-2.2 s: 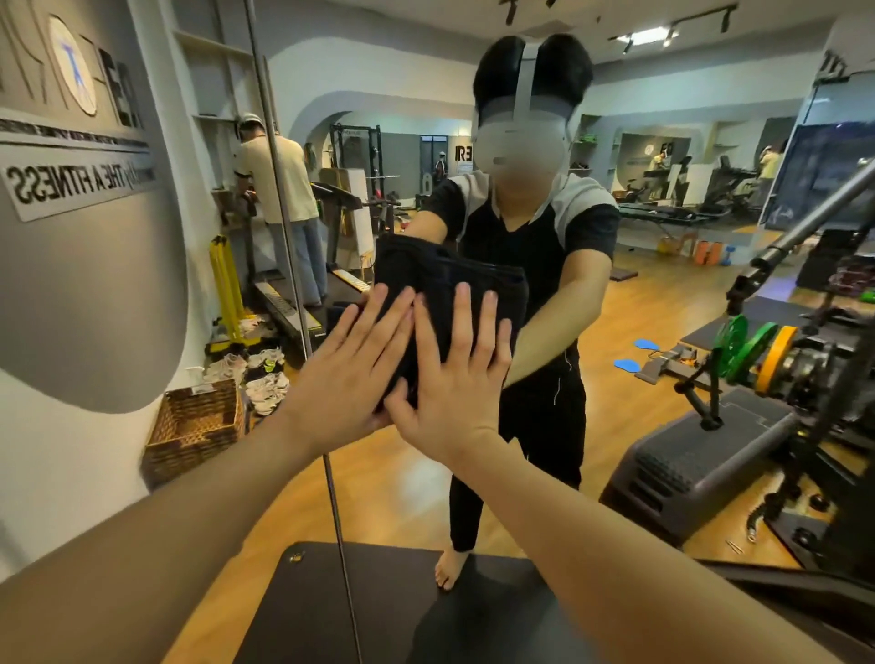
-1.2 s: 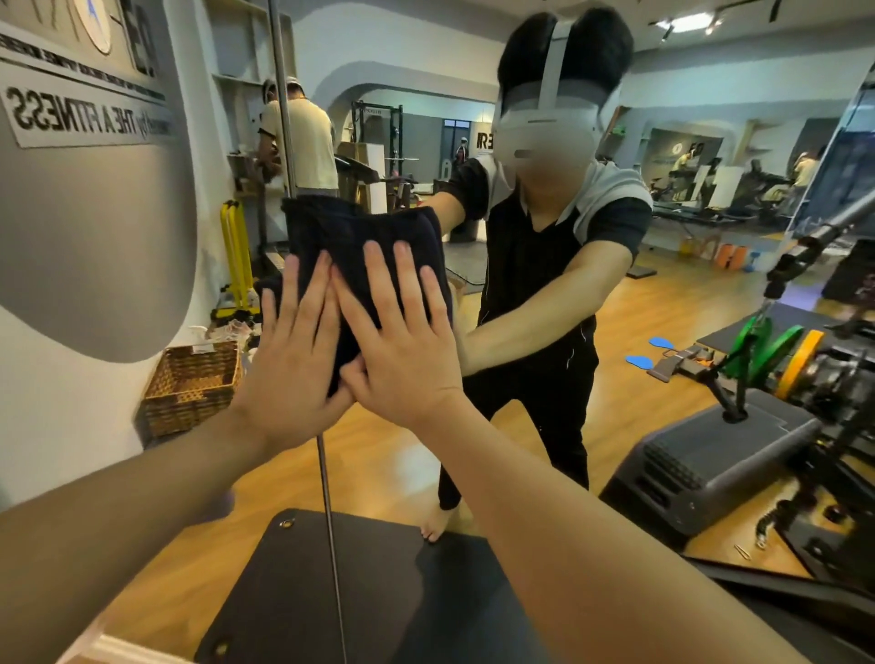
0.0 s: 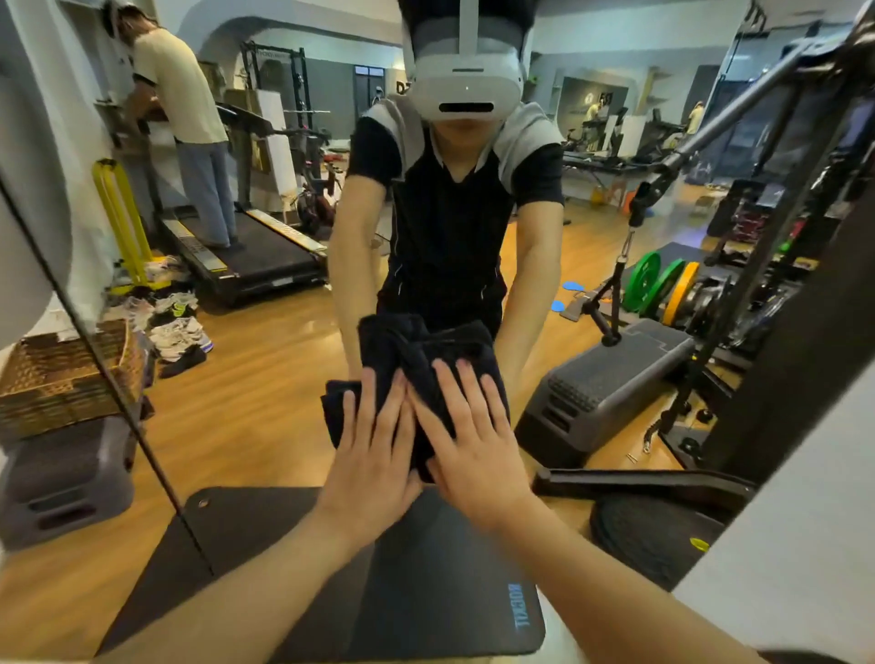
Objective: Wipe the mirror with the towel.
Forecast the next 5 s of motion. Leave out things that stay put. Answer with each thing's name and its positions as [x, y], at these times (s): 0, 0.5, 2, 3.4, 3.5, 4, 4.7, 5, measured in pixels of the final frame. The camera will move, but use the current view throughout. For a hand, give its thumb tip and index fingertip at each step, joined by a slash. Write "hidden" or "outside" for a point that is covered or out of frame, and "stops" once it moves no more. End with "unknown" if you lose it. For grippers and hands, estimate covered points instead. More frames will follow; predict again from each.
dark navy towel: [414, 386] [615, 90] [675, 273] [666, 392] [642, 393] [405, 366] [181, 402] [314, 475]
left hand: [421, 455]/[404, 381] [596, 201]/[597, 79] [659, 360]/[676, 263] [625, 450]/[658, 389] [593, 446]/[623, 385] [372, 424]/[378, 366] [179, 462]/[155, 410] [313, 529]/[306, 483]
right hand: [427, 430]/[419, 377] [619, 154]/[638, 55] [704, 297]/[701, 230] [658, 428]/[687, 372] [623, 425]/[652, 368] [386, 414]/[399, 350] [179, 452]/[159, 396] [332, 510]/[309, 474]

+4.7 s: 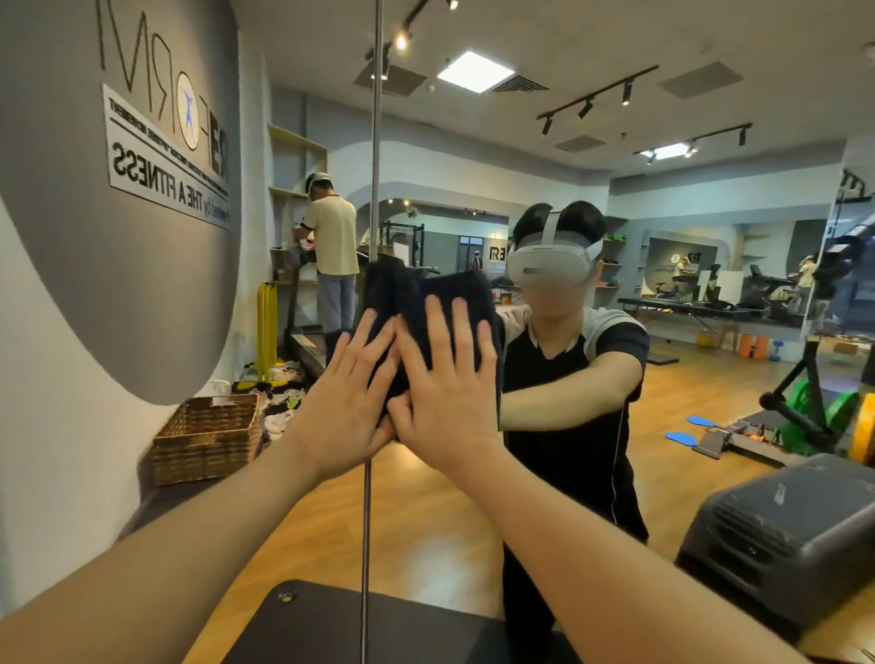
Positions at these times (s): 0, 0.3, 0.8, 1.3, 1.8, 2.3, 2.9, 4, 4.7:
dark navy towel: [427, 335] [533, 461] [814, 301] [687, 493] outside outside [843, 606] [442, 564] outside
left hand: [405, 407]/[402, 340] [520, 546]/[525, 468] [752, 369]/[771, 278] [675, 584]/[691, 496] outside outside outside/[822, 601] [408, 639]/[418, 578] outside
right hand: [409, 394]/[413, 321] [550, 518]/[540, 446] [802, 339]/[812, 259] [711, 553]/[701, 475] outside outside outside/[851, 588] [440, 636]/[438, 576] outside

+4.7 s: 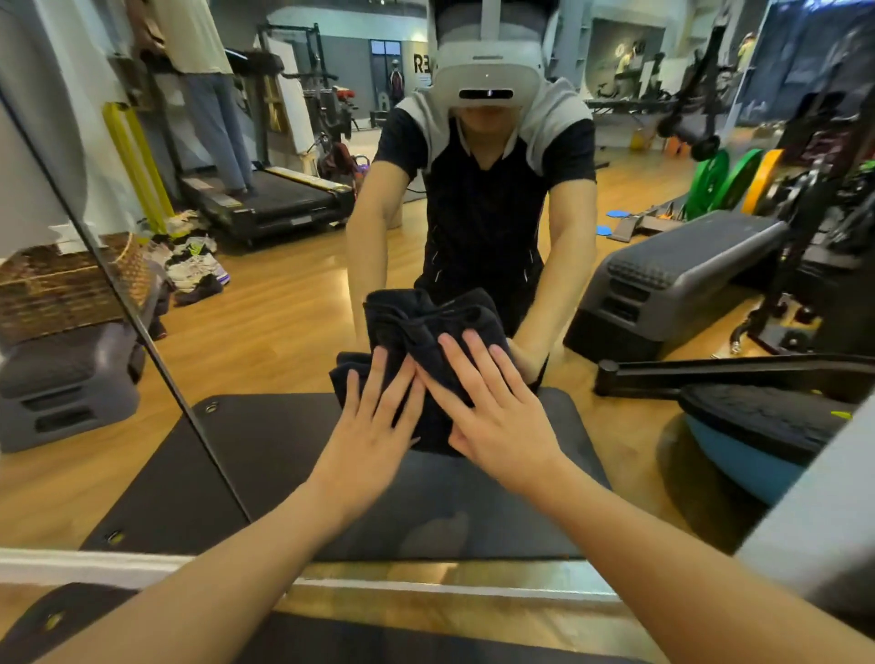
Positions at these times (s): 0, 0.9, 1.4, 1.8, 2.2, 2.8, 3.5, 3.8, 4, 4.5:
dark navy towel: [424, 359] outside outside outside outside [655, 271] [292, 272] [300, 395] [427, 439] [661, 292]
left hand: [417, 426]/[411, 365] outside outside outside outside [609, 339]/[642, 278] [273, 353]/[243, 285] [296, 453]/[271, 402] [411, 507]/[411, 451] [646, 369]/[660, 295]
right hand: [457, 411]/[430, 356] outside outside outside outside [652, 326]/[670, 258] [280, 346]/[264, 277] [300, 430]/[278, 395] [445, 474]/[419, 444] [690, 327]/[693, 279]

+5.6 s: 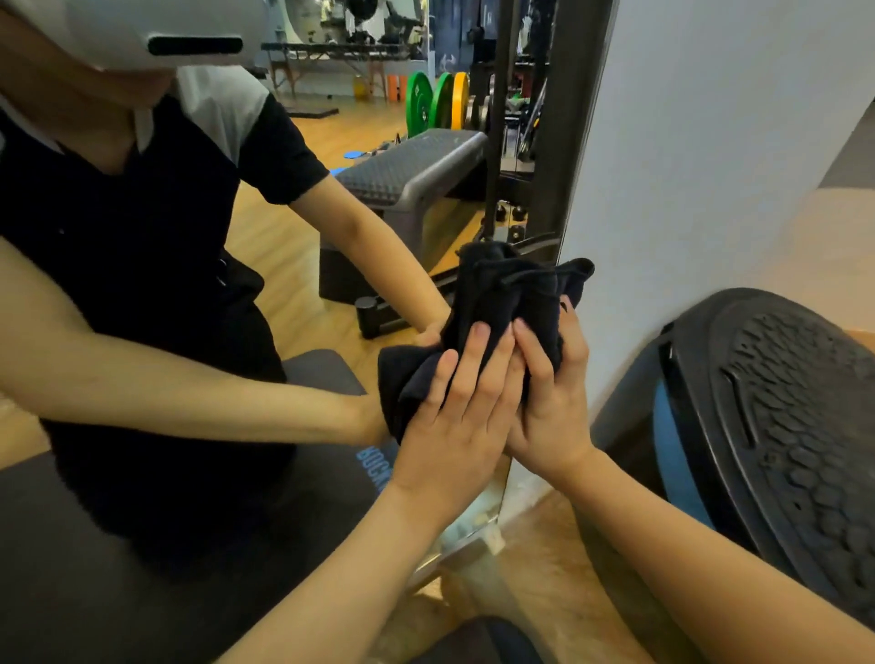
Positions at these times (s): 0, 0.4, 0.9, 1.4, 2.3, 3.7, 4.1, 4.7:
dark navy towel: [492, 329] [349, 386] outside outside outside [458, 493] [436, 523] [212, 659]
left hand: [493, 395]/[507, 337] [342, 470]/[350, 411] outside outside outside [449, 549]/[462, 516] [413, 594]/[438, 557] outside
right hand: [487, 372]/[516, 310] [356, 453]/[362, 372] outside outside outside [468, 531]/[465, 494] [419, 577]/[433, 522] outside

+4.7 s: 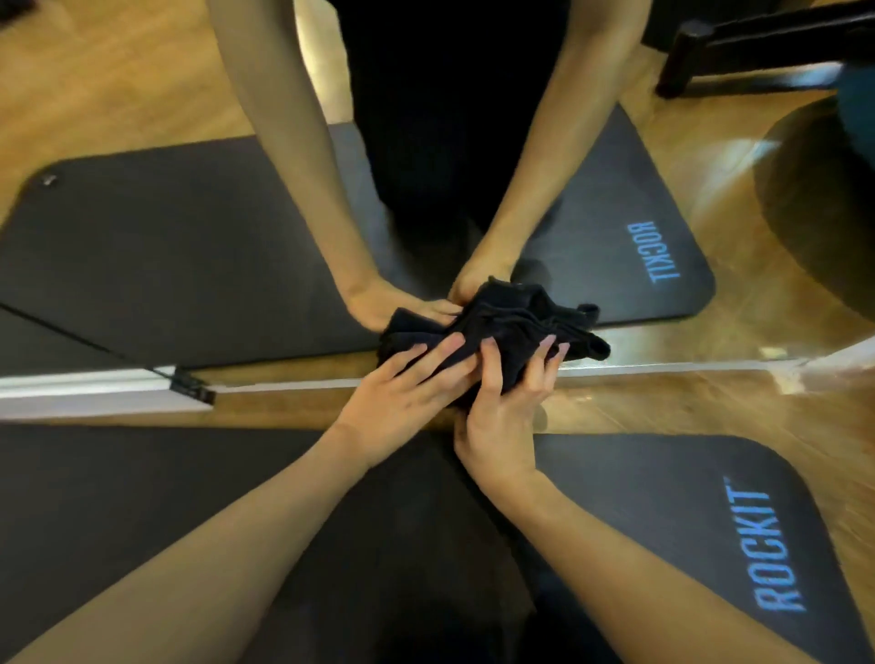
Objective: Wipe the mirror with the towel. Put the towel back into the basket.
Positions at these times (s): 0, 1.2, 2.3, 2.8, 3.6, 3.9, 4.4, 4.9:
dark navy towel: [495, 331] [253, 369] [327, 156] [240, 218] hidden hidden hidden hidden
left hand: [422, 378]/[461, 353] [235, 459]/[245, 397] [186, 291]/[303, 198] [131, 326]/[251, 241] unknown
right hand: [463, 400]/[479, 333] [299, 426]/[258, 381] [470, 248]/[316, 160] [382, 256]/[263, 199] unknown

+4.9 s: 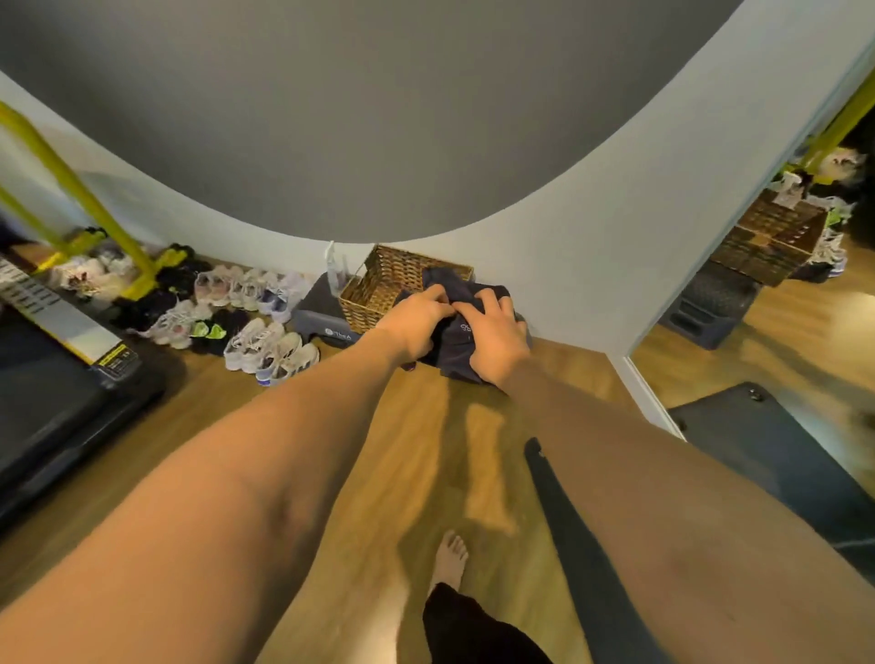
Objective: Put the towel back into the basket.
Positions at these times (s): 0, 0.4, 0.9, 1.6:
dark navy towel: [454, 323] [426, 262] [409, 268] [415, 305]
left hand: [429, 341]/[450, 320] [406, 266]/[421, 257] [396, 272]/[407, 268] [401, 321]/[410, 304]
right hand: [479, 352]/[459, 306] [446, 273]/[431, 244] [419, 280]/[413, 265] [417, 323]/[423, 304]

